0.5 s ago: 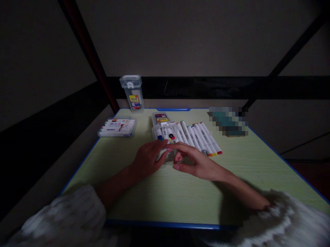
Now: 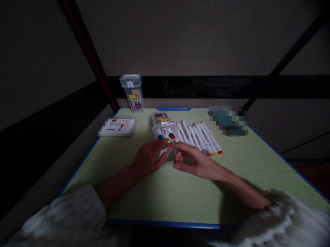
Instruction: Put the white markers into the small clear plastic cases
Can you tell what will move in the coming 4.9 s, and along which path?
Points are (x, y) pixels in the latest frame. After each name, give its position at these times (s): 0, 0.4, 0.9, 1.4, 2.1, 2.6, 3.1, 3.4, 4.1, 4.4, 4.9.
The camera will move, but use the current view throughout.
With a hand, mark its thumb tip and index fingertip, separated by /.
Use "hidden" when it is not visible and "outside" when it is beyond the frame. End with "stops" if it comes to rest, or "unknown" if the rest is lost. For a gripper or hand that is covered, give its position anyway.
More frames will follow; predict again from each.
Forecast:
right hand: (174, 166)/(165, 148) (174, 166)/(165, 151) (174, 166)/(165, 151) (174, 166)/(166, 151) (175, 166)/(166, 152) (175, 166)/(165, 151) (175, 167)/(165, 150) (175, 167)/(165, 151) (174, 162)/(164, 149) (176, 157)/(166, 148) (178, 157)/(175, 159)

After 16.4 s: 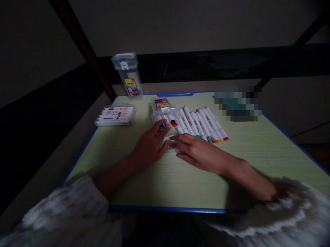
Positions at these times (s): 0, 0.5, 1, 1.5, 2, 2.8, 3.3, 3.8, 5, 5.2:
left hand: (167, 141)/(172, 130) (167, 140)/(172, 127) (167, 140)/(171, 127) (167, 141)/(171, 127) (165, 140)/(173, 131) (157, 136)/(164, 133) (160, 139)/(166, 137) (161, 140)/(167, 139) (166, 148)/(171, 147) (166, 148)/(171, 147)
right hand: (178, 155)/(171, 149) (178, 154)/(170, 147) (179, 155)/(169, 148) (178, 155)/(169, 148) (178, 154)/(170, 149) (197, 131)/(196, 134) (228, 115)/(234, 123) (223, 117)/(229, 126) (224, 120)/(227, 127) (222, 120)/(229, 128)

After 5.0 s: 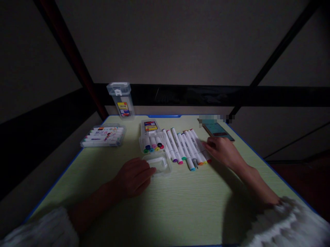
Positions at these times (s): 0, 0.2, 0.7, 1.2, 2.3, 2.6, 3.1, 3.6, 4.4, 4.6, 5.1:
white marker with purple cap: (169, 145) (169, 145) (169, 145) (169, 145) (170, 147) (170, 148) (171, 146) (173, 145) (174, 146) (177, 147) (185, 157)
left hand: (150, 174)/(156, 173) (150, 174)/(156, 173) (151, 176)/(156, 174) (152, 175)/(157, 174) (153, 177)/(159, 177) stops
right hand: (205, 144)/(209, 151) (204, 144)/(211, 151) (203, 145)/(207, 151) (178, 160)/(180, 156) (173, 160)/(177, 161) (173, 161)/(178, 163) (176, 158)/(179, 160) (178, 152)/(182, 154) (184, 157)/(180, 152) (185, 159)/(180, 157) (189, 165)/(185, 166)

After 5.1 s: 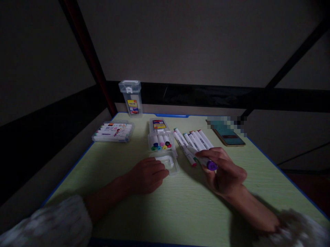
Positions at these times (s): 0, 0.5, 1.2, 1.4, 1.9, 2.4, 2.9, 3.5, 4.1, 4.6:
white marker with purple cap: (197, 155) (191, 156) (180, 158) (175, 158) (171, 159) (171, 152) (169, 149) (170, 145) (169, 142) (170, 141)
left hand: (162, 175)/(167, 176) (161, 175)/(165, 177) (162, 176)/(166, 177) (160, 173)/(167, 173) (156, 172)/(168, 162) (158, 169)/(170, 156) (159, 170)/(170, 157) (160, 168)/(172, 154) (161, 166)/(172, 150) (161, 167)/(173, 151)

